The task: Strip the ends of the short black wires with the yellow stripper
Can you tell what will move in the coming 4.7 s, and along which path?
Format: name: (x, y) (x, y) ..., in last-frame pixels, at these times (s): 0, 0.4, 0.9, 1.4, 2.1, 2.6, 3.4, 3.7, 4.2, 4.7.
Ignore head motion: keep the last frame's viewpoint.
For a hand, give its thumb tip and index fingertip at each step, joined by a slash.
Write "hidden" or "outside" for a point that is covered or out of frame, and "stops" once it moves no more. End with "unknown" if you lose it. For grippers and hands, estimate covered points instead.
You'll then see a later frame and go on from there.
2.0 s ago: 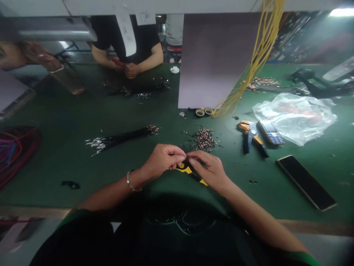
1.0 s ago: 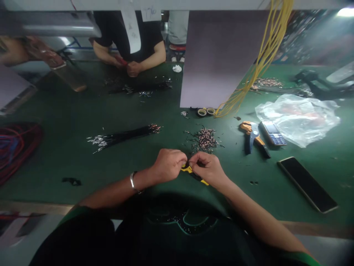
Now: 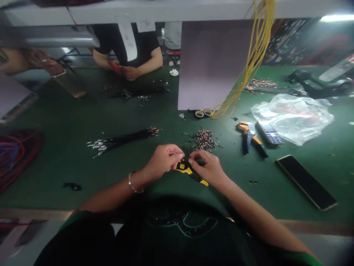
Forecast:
yellow and black wire stripper: (189, 171) (182, 167) (194, 151) (197, 149) (190, 155) (190, 157) (188, 162) stops
short black wire: (184, 155) (178, 144) (177, 145) (182, 146) (181, 153) (182, 154) hidden hidden hidden hidden
left hand: (183, 155)/(183, 158) (177, 146)/(178, 146) (176, 145)/(178, 147) (181, 149)/(183, 148) (182, 152)/(182, 155) (183, 154)/(182, 157) (186, 163)/(182, 165) (188, 162)/(181, 166) (189, 164)/(179, 168) (190, 162)/(174, 168)
right hand: (190, 160)/(189, 160) (188, 172)/(184, 164) (198, 154)/(193, 152) (204, 160)/(192, 150) (193, 169)/(188, 157) (194, 174)/(186, 164) (193, 173)/(189, 155) (192, 172)/(189, 155) stops

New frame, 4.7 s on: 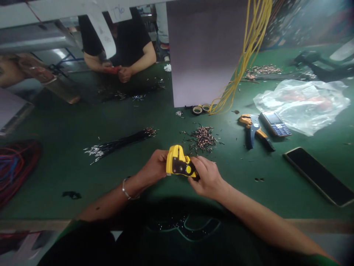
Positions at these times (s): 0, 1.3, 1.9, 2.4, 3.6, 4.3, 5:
yellow and black wire stripper: (183, 166) (189, 161) (186, 161) (191, 156) (188, 160) stops
left hand: (186, 166)/(170, 172) (179, 160)/(179, 167) (180, 165)/(181, 170) (180, 160)/(184, 161) (177, 155)/(177, 158) (181, 160)/(181, 164) (183, 160)/(185, 162)
right hand: (191, 173)/(185, 160) (185, 176)/(184, 170) (191, 173)/(186, 164) (190, 170)/(188, 167) (183, 172)/(183, 168) stops

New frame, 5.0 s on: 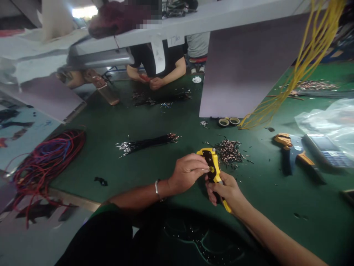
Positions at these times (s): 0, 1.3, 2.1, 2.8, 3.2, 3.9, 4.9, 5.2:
yellow and black wire stripper: (214, 171) (211, 172) (211, 171) (211, 172) (211, 170) (214, 169) (227, 164) (208, 169)
short black wire: (210, 169) (205, 167) (204, 167) (204, 168) (204, 166) (205, 165) (193, 147) (188, 143)
left hand: (208, 170)/(211, 173) (206, 167)/(203, 167) (206, 167)/(203, 167) (205, 167)/(202, 167) (206, 166)/(201, 166) (205, 164)/(201, 163) (193, 147)/(191, 147) (187, 143)/(185, 142)
right hand: (207, 184)/(208, 180) (208, 186)/(207, 180) (208, 186)/(207, 180) (209, 188)/(206, 180) (210, 189)/(206, 179) (212, 189)/(206, 178) (220, 179)/(215, 167) (211, 184)/(207, 173)

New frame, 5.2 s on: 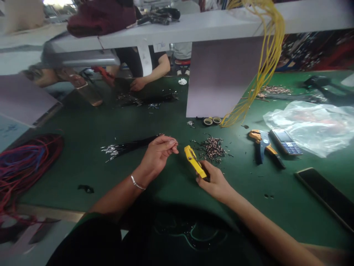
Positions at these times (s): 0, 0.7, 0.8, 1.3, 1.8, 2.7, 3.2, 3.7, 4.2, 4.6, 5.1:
yellow and black wire stripper: (196, 165) (187, 176) (192, 182) (192, 182) (192, 182) (192, 182) (192, 182) (192, 182) (190, 180) (193, 175) (205, 157)
short black wire: (176, 143) (183, 152) (186, 154) (194, 168) (194, 165) (190, 174) (189, 174) (187, 172) (183, 166) (176, 163) (184, 158)
left hand: (176, 143)/(174, 141) (183, 152)/(182, 150) (186, 155)/(184, 153) (194, 168)/(195, 167) (196, 165)/(195, 174) (191, 176)/(191, 179) (188, 176)/(188, 179) (188, 172)/(186, 177) (184, 166)/(183, 170) (176, 164)/(177, 166) (185, 158)/(184, 159)
right hand: (198, 178)/(195, 169) (193, 176)/(191, 170) (197, 171)/(195, 167) (205, 170)/(204, 171) (201, 173)/(196, 175) (194, 175)/(196, 176) (191, 176)/(193, 175) (188, 172)/(189, 172) (192, 188)/(187, 171) (197, 181)/(193, 170) (212, 174)/(200, 158)

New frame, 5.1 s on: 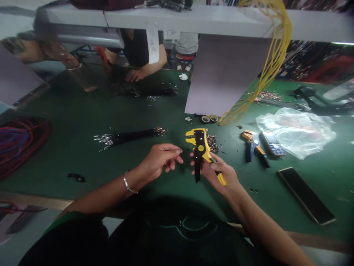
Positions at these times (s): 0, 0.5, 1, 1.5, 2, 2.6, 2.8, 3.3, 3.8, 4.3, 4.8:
yellow and black wire stripper: (203, 151) (201, 157) (198, 159) (195, 160) (193, 160) (196, 157) (194, 156) (190, 156) stops
left hand: (183, 151)/(182, 152) (183, 151)/(183, 152) (180, 149)/(180, 152) (178, 148)/(179, 152) (177, 150)/(180, 152) (179, 153)/(182, 157) (180, 154)/(183, 159) (178, 157)/(181, 162) stops
right hand: (208, 167)/(197, 152) (202, 178)/(193, 159) (197, 181)/(189, 160) (196, 181)/(187, 164) (193, 181)/(185, 165) (195, 177)/(187, 160) (193, 175)/(189, 168) (190, 174)/(187, 169) (188, 171)/(186, 169) (187, 171)/(188, 169) (189, 171)/(190, 169)

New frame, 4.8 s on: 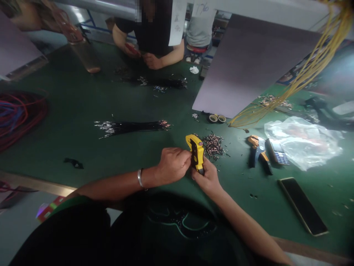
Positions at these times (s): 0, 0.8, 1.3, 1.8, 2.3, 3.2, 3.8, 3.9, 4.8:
yellow and black wire stripper: (197, 156) (199, 154) (201, 153) (203, 154) (219, 152) (194, 175) stops
short black wire: hidden (192, 153) (191, 153) (192, 154) (183, 141) (189, 148) (189, 152) (190, 152) (193, 153)
left hand: (188, 155)/(187, 161) (188, 153)/(191, 156) (189, 154)/(189, 161) (188, 153)/(188, 160) (183, 141)/(183, 144) (187, 149)/(188, 150) (187, 152)/(189, 155) (187, 153)/(189, 157) (191, 154)/(192, 156)
right hand: (194, 170)/(195, 168) (195, 166)/(196, 165) (193, 166)/(194, 162) (194, 168)/(195, 163) (216, 167)/(213, 159) (202, 157)/(197, 154) (197, 153)/(193, 153) (198, 154)/(194, 155) (196, 155)/(196, 155)

